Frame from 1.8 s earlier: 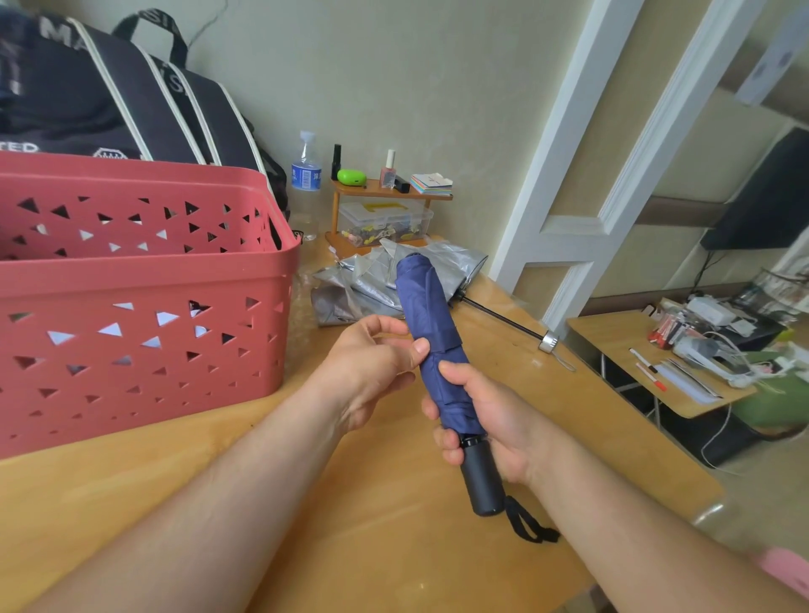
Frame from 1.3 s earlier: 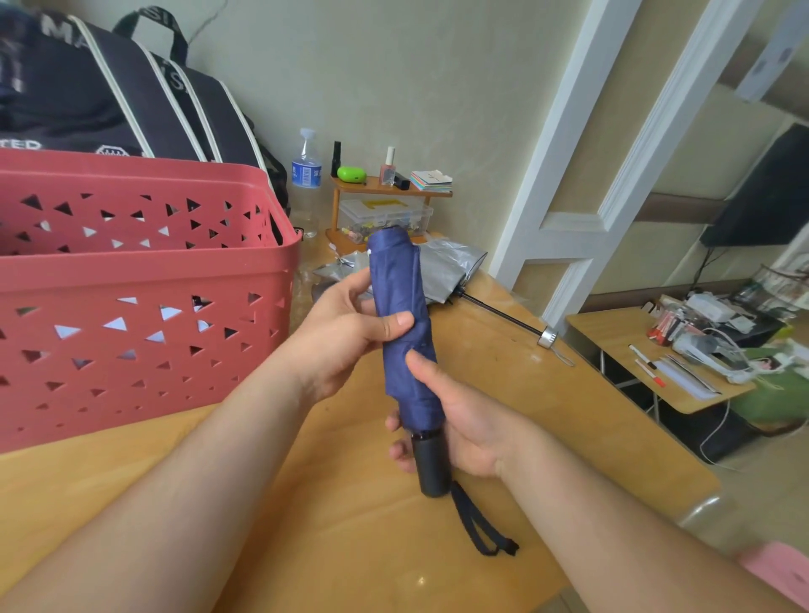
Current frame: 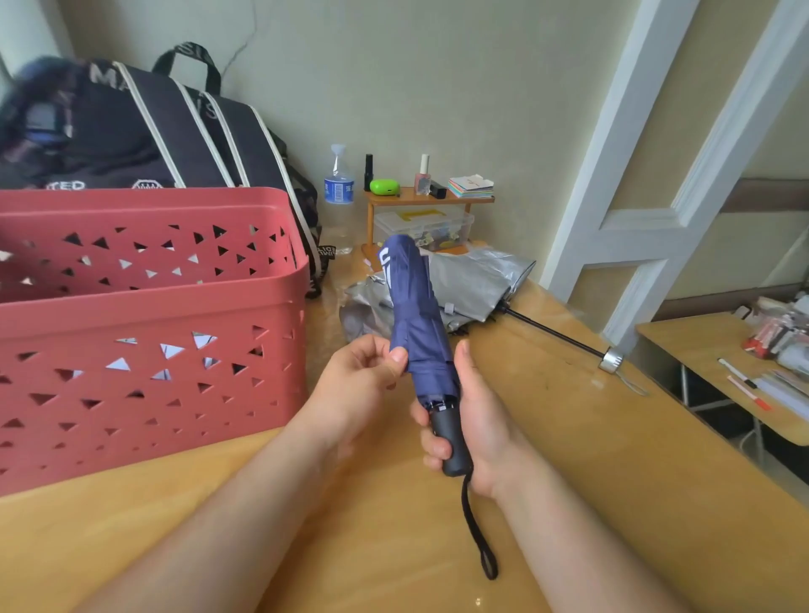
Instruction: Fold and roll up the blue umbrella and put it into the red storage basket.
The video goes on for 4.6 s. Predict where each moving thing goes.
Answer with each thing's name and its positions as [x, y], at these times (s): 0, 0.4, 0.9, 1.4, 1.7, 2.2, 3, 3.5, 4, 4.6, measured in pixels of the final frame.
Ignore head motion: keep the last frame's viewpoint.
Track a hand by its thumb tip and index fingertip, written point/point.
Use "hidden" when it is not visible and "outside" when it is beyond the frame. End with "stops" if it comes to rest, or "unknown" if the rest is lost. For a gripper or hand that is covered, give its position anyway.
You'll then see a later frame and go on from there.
blue umbrella: [425, 348] [432, 344] [442, 337] [440, 323] [429, 332] [446, 330] [452, 303] [449, 308] [453, 317] [457, 320]
left hand: [403, 353]/[399, 363] [403, 348]/[400, 352] [426, 357]/[433, 370] [435, 342]/[424, 356] [417, 346]/[419, 356] [436, 350]/[429, 354] [431, 320]/[432, 319] [443, 323]/[439, 343] [439, 331]/[428, 349] [424, 336]/[422, 333]
right hand: [457, 339]/[396, 375] [452, 348]/[416, 372] [448, 361]/[436, 373] [423, 400]/[440, 340] [440, 405]/[454, 337] [457, 357]/[410, 387] [435, 377]/[462, 322] [466, 361]/[475, 323] [475, 348]/[436, 363] [473, 342]/[448, 355]

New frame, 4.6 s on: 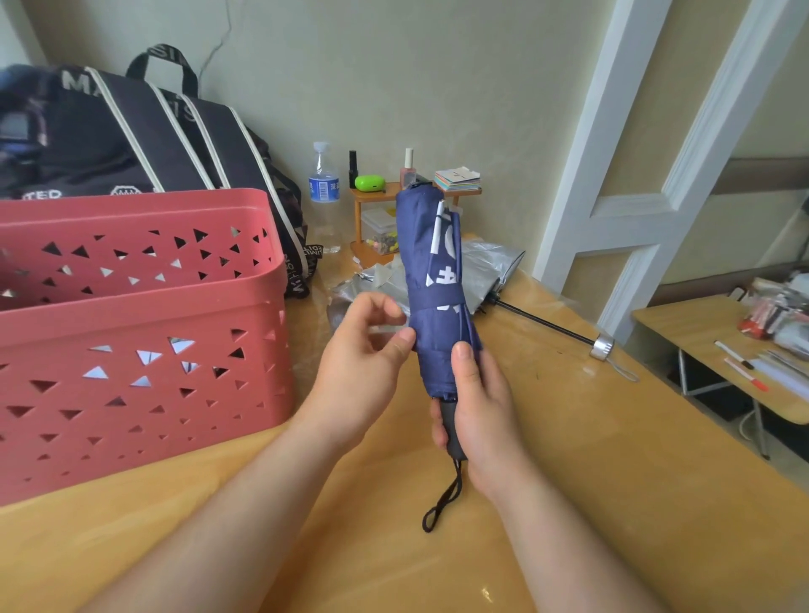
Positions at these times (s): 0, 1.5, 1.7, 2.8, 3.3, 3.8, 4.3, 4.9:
blue umbrella: [439, 313] [438, 302] [431, 300] [444, 315] [441, 304] [439, 298] [431, 299] [419, 309]
left hand: [407, 331]/[404, 328] [433, 336]/[434, 349] [424, 333]/[426, 346] [433, 347]/[434, 357] [453, 341]/[440, 351] [428, 344]/[420, 339] [429, 334]/[423, 349] [355, 256]/[349, 269]
right hand: [454, 335]/[432, 349] [460, 352]/[452, 320] [455, 344]/[441, 324] [451, 344]/[432, 363] [490, 338]/[429, 365] [466, 339]/[441, 336] [472, 341]/[453, 332] [446, 359]/[476, 335]

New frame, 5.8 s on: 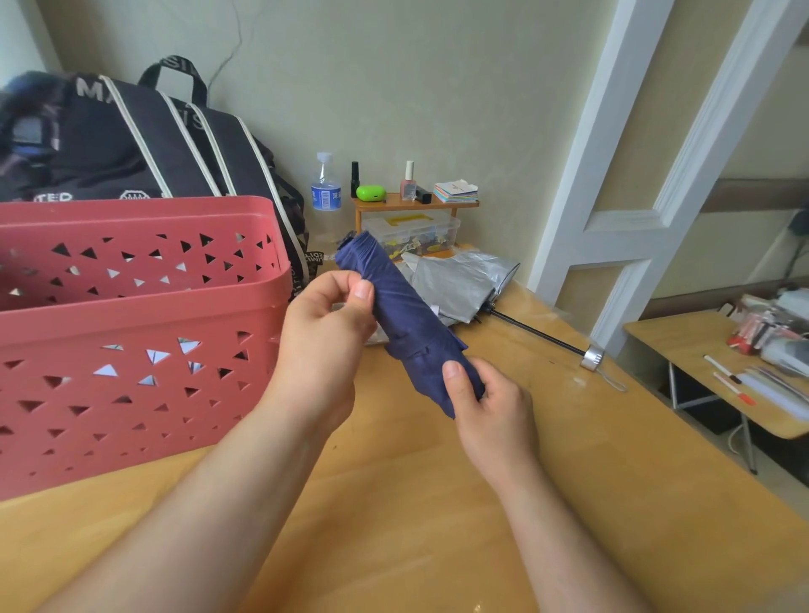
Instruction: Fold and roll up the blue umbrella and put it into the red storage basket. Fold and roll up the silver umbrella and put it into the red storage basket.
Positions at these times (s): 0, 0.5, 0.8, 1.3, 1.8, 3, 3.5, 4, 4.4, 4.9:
blue umbrella: [412, 329] [212, 112] [52, 155] [121, 304] [128, 342] hidden hidden hidden hidden hidden
silver umbrella: [445, 288] [445, 288] [445, 288] [445, 288] [445, 288] [444, 287] [437, 283] [475, 230] [498, 213] [593, 246]
left hand: [370, 282]/[378, 291] outside outside [12, 329]/[46, 303] [28, 363]/[61, 348] [403, 355]/[407, 310] [428, 317]/[411, 306] [506, 211]/[442, 188] [640, 52]/[580, 60] unknown
right hand: [457, 366]/[460, 397] [291, 202]/[351, 226] [100, 177]/[180, 152] [179, 304]/[199, 283] [179, 342]/[191, 321] [540, 343]/[543, 314] [536, 318]/[527, 326] [643, 239]/[622, 245] [756, 190]/[718, 203] outside/[807, 223]

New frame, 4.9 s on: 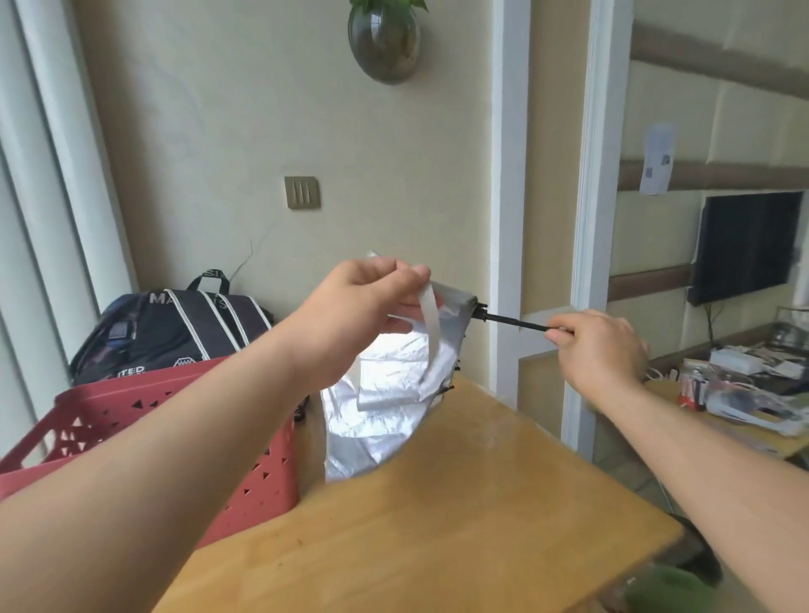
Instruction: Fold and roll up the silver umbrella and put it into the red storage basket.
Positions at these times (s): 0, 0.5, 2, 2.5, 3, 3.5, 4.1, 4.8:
silver umbrella: [404, 360] [385, 403] [361, 403] [380, 407] [391, 408] [403, 399] [401, 408] [401, 412]
left hand: [420, 271]/[422, 295] [396, 252]/[395, 257] [394, 285]/[401, 289] [410, 257]/[415, 259] [389, 336]/[389, 344] [374, 419]/[397, 380] [372, 355]/[372, 356] [390, 418]/[366, 394]
right hand: [559, 325]/[547, 327] [526, 361]/[520, 364] [493, 372]/[504, 387] [493, 379]/[502, 393] [475, 432]/[497, 432] [486, 411]/[487, 425] [416, 445]/[423, 429] [426, 416]/[435, 388]

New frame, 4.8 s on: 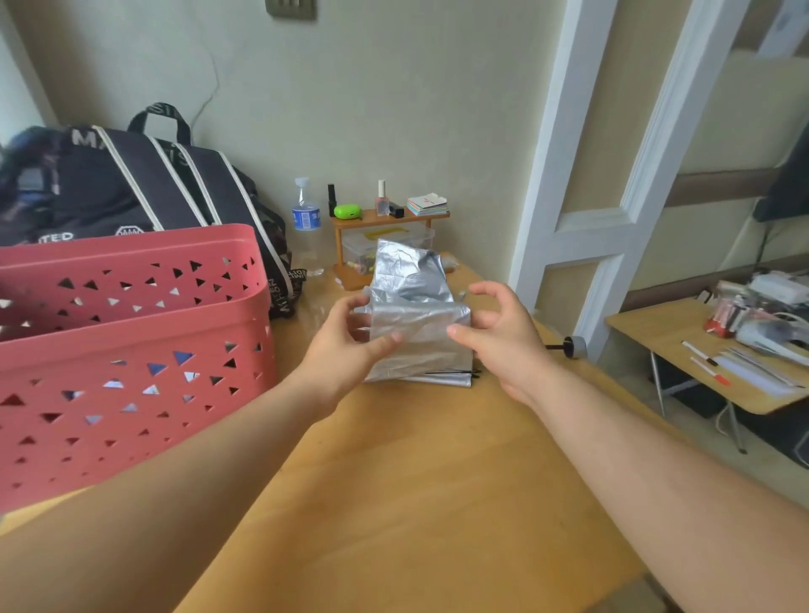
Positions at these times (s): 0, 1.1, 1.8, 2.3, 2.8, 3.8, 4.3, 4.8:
silver umbrella: [415, 322] [416, 365] [415, 357] [412, 354] [411, 362] [427, 362] [420, 363] [419, 363]
left hand: [401, 333]/[370, 296] [437, 471]/[435, 435] [444, 439]/[441, 423] [442, 446]/[445, 419] [420, 474]/[393, 409] [409, 277]/[416, 271] [398, 322]/[404, 308] [390, 357]/[396, 351]
right hand: [450, 333]/[465, 297] [480, 482]/[475, 489] [484, 396]/[470, 392] [467, 388]/[458, 385] [445, 426]/[444, 408] [449, 438]/[450, 420] [454, 329]/[452, 308] [450, 365]/[463, 341]

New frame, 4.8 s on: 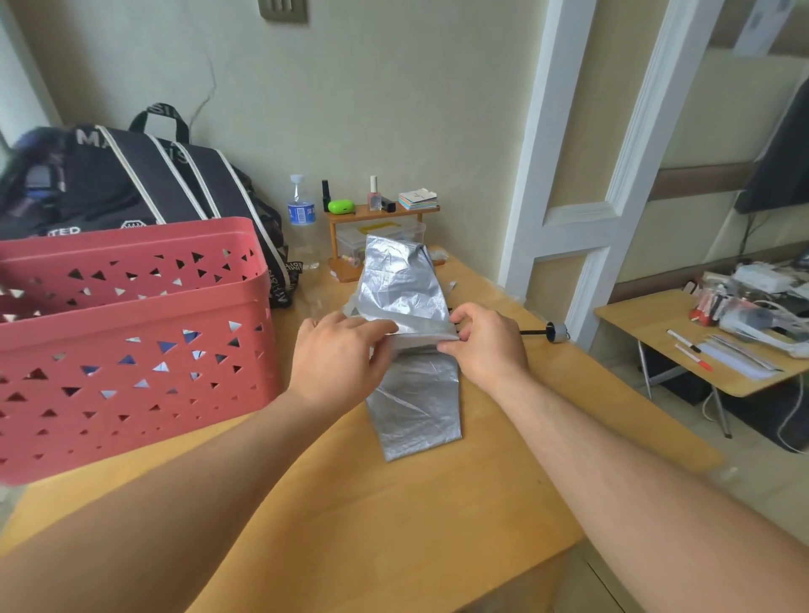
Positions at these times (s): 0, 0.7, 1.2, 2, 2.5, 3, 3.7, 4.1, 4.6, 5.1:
left hand: [382, 334]/[388, 331] [377, 326]/[390, 318] [398, 385]/[405, 338] [442, 387]/[432, 366] [445, 423]/[421, 370] [428, 408]/[425, 368] [432, 431]/[397, 378] [424, 268]/[384, 235] [390, 270]/[386, 266] [390, 278]/[385, 279]
right hand: [438, 344]/[450, 322] [452, 347]/[447, 305] [457, 371]/[455, 372] [458, 431]/[438, 434] [433, 385]/[435, 353] [435, 383]/[435, 350] [430, 403]/[435, 368] [427, 400]/[433, 366] [459, 333]/[459, 321] [436, 319]/[438, 299]

